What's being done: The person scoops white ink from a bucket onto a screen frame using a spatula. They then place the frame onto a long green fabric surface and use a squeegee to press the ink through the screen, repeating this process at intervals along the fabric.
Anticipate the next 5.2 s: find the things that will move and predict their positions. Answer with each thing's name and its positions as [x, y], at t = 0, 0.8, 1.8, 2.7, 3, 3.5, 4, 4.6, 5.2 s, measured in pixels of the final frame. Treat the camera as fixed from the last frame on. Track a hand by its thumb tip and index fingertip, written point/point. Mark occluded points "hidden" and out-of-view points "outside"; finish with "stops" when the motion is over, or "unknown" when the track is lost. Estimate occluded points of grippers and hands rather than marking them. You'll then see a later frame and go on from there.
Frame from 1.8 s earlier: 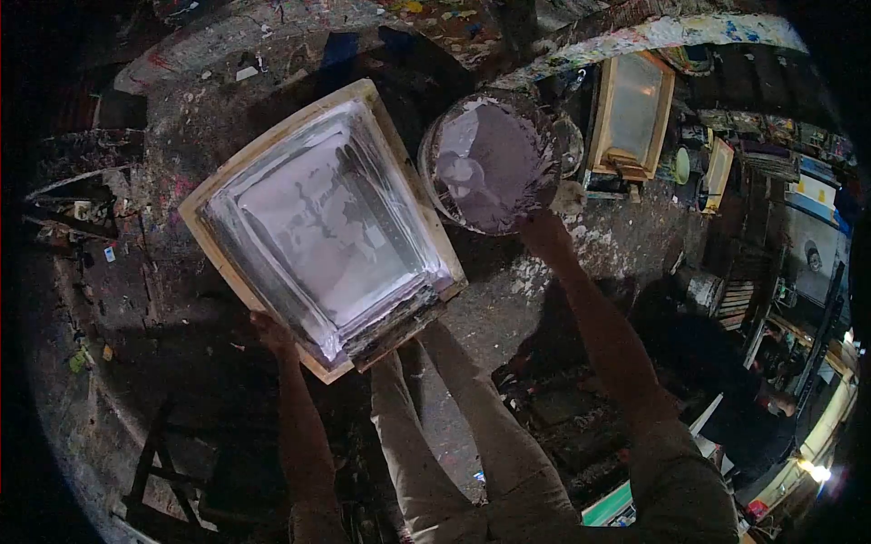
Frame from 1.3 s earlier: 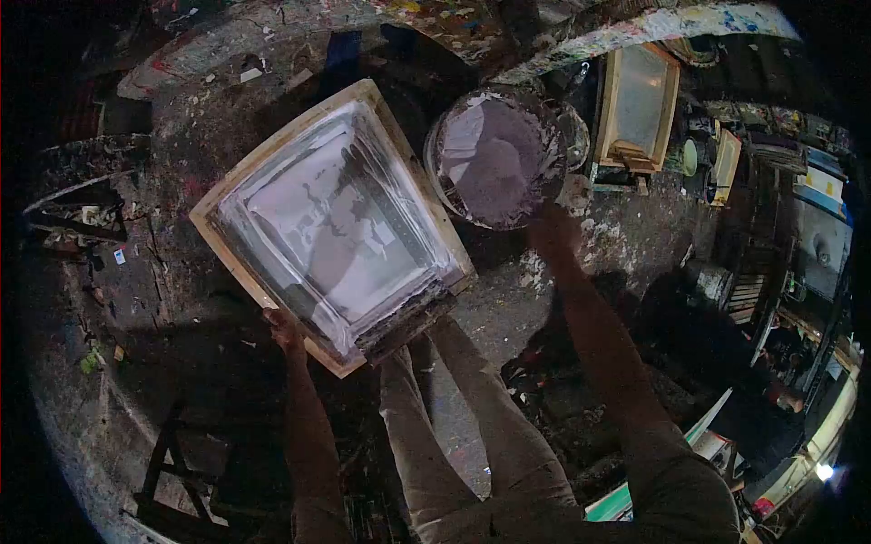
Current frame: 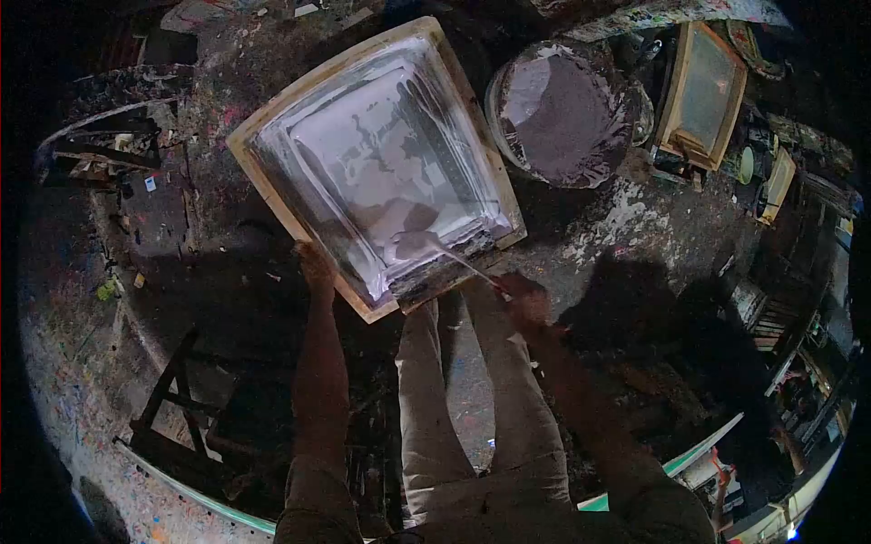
long-handled ink spatula: [435, 249] [443, 268] [577, 145] [479, 227] [462, 246] [492, 243] [554, 131] [462, 245] [418, 265]
left hand: [305, 245]/[310, 240] [300, 244]/[306, 249] [314, 249]/[310, 253] [306, 243]/[320, 245] [305, 245]/[321, 250] [300, 249]/[313, 252] [317, 248]/[319, 251] stops
right hand: [493, 287]/[495, 281] [510, 293]/[510, 303] [605, 206]/[602, 226] [523, 271]/[530, 267] [506, 284]/[511, 276] [558, 279]/[549, 286] [573, 160]/[576, 179] [510, 295]/[507, 289] [468, 291]/[472, 289]

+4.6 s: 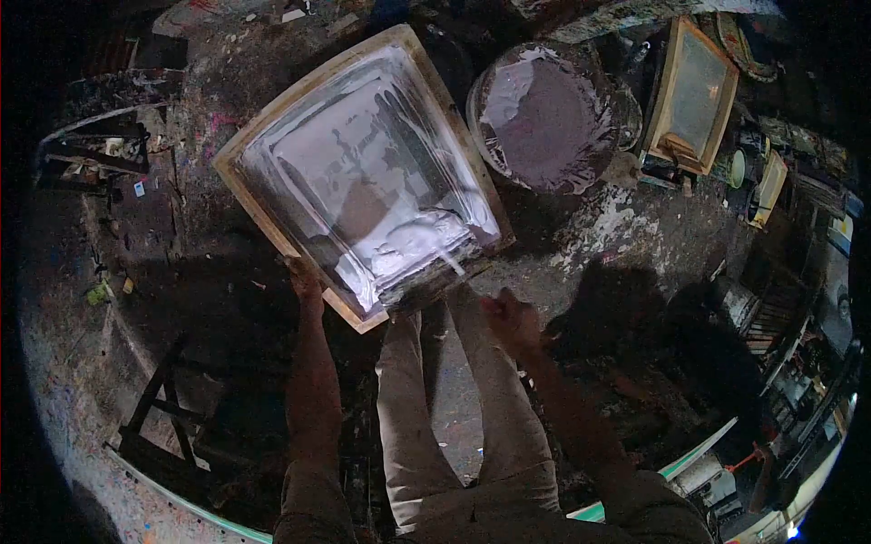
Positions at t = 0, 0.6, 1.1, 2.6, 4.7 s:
wooden screen printing frame: [367, 177] [366, 176] [374, 175] [378, 492] hidden
long-handled ink spatula: [442, 254] [398, 275] [556, 167] hidden hidden
wooden squeegee: [435, 283] [432, 282] [440, 281] outside hidden
left hand: [296, 255]/[307, 257] [287, 256]/[307, 260] [295, 263]/[304, 261] [211, 409]/[182, 379] unknown
right hand: [491, 305]/[489, 298] [449, 301]/[454, 299] [591, 241]/[585, 246] [563, 508]/[598, 485] outside

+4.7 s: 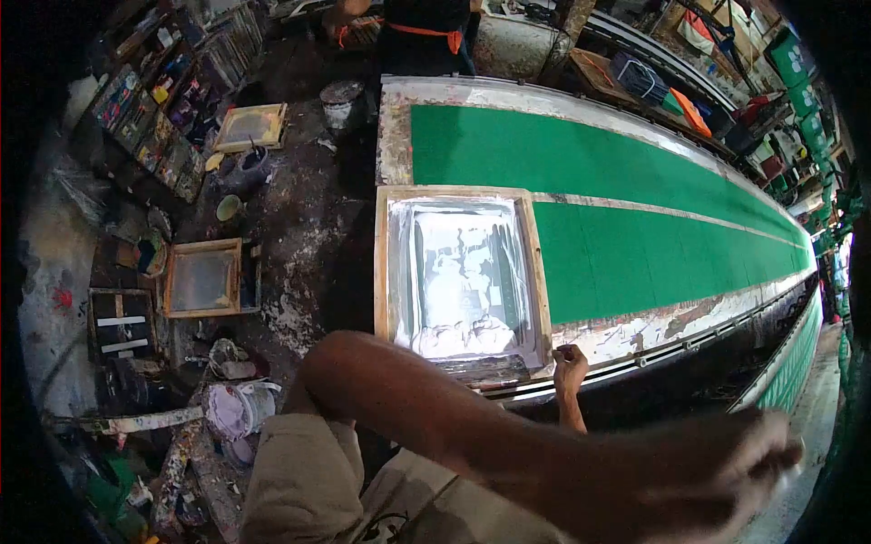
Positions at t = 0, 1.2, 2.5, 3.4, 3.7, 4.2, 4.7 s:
wooden squeegee: [476, 369] [485, 341] [494, 203] [523, 227] [465, 127] [497, 257] [541, 327]
left hand: [730, 475]/[746, 425] [332, 393]/[334, 396] [388, 275]/[372, 272] [386, 286]/[372, 278] [435, 252]/[423, 235] [442, 344]/[426, 333] [391, 307]/[367, 304]
right hand: [555, 355]/[557, 351] [499, 353]/[495, 341] [487, 273]/[483, 258] [529, 310]/[532, 301] [488, 263]/[486, 252] [484, 344]/[491, 331] [494, 344]/[493, 336]

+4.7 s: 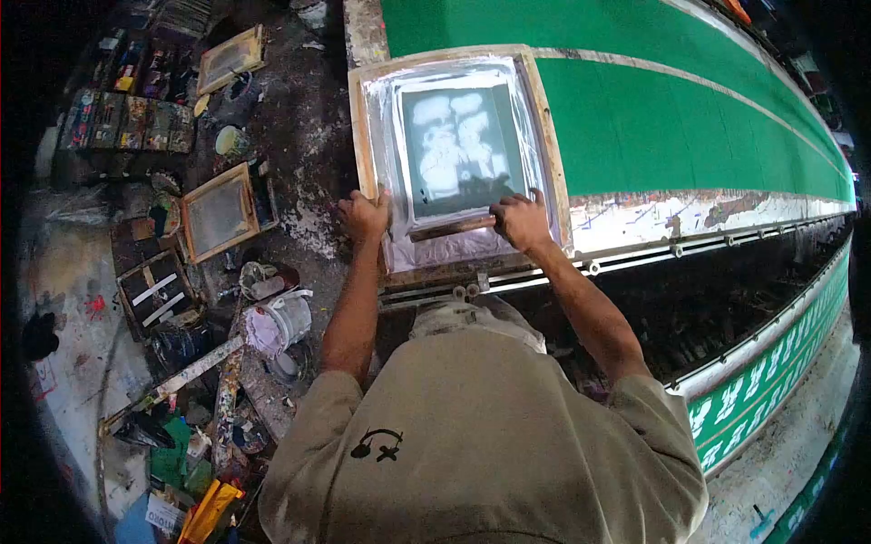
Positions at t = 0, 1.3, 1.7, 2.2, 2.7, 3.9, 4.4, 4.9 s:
wooden screen printing frame: [459, 160] [567, 141] [565, 142] [565, 142] [559, 149] [656, 139] [662, 133] [665, 146]
wooden squeegee: [459, 227] [655, 155] [585, 156] [586, 194] [598, 220] [688, 160] [659, 138] [677, 204]
left hand: [380, 195]/[356, 196] [501, 167]/[486, 162] [548, 138]/[526, 122] [571, 191]/[552, 181] [496, 181]/[476, 176] [617, 164]/[599, 147] [652, 142]/[638, 131] [619, 164]/[605, 160]
right hand: [498, 222]/[496, 213] [655, 184]/[652, 174] [619, 160]/[619, 145] [606, 194]/[610, 178] [622, 208]/[618, 195] [698, 188]/[706, 183] [677, 144]/[679, 137] [699, 203]/[696, 192]

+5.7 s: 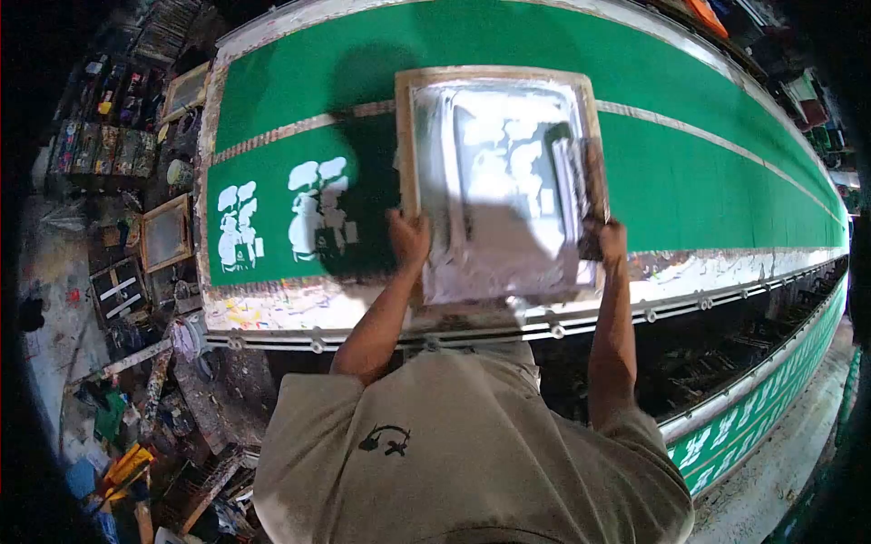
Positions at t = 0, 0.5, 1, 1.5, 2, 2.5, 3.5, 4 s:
wooden screen printing frame: [501, 188] [555, 200] [557, 186] [563, 209] [552, 197] [645, 197] [655, 201] [637, 206]
wooden squeegee: [592, 190] [612, 225] [551, 174] [562, 279] [554, 148] [703, 200] [656, 260] [658, 268]
left hand: [423, 214]/[403, 211] [483, 235]/[463, 215] [535, 176]/[521, 162] [478, 223]/[459, 217] [477, 230]/[453, 218] [591, 214]/[571, 202] [646, 261]/[636, 247] [591, 231]/[574, 223]
right hand: [590, 220]/[590, 218] [619, 255]/[629, 245] [578, 179]/[582, 173] [597, 274]/[596, 269] [590, 161]/[591, 149] [701, 226]/[697, 223] [670, 262]/[673, 251] [678, 261]/[678, 250]

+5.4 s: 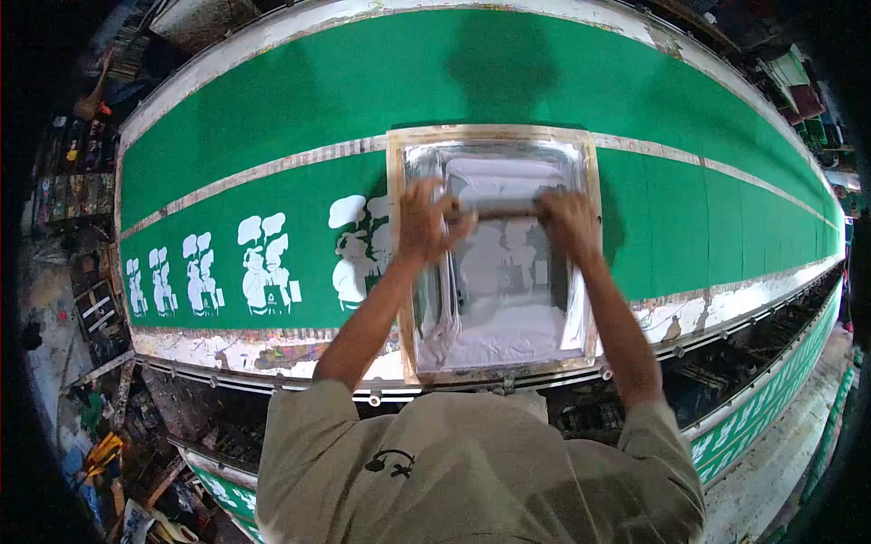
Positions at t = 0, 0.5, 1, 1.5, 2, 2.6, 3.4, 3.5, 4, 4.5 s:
wooden screen printing frame: [497, 252] [497, 252] [496, 253] [524, 247] [606, 252] [614, 248] [611, 248] [610, 243] [677, 234] [687, 247]
wooden squeegee: [501, 212] [495, 346] [505, 313] [606, 263] [670, 262] [616, 244] [615, 252] [615, 204] [721, 243] [704, 267]
left hand: [467, 213]/[451, 196] [471, 354]/[457, 341] [414, 302]/[396, 290] [443, 281]/[422, 272] [546, 283]/[532, 271] [601, 251]/[588, 236] [549, 292]/[536, 288] [548, 290]/[530, 283] [646, 270]/[634, 262] [660, 276]/[649, 265]
right hand: [544, 216]/[544, 209] [528, 343]/[533, 332] [543, 302]/[538, 291] [611, 288]/[611, 278] [667, 290]/[673, 281] [636, 244]/[638, 237] [645, 246]/[641, 233] [643, 210]/[642, 193] [718, 269]/[714, 265] [716, 289]/[719, 279]

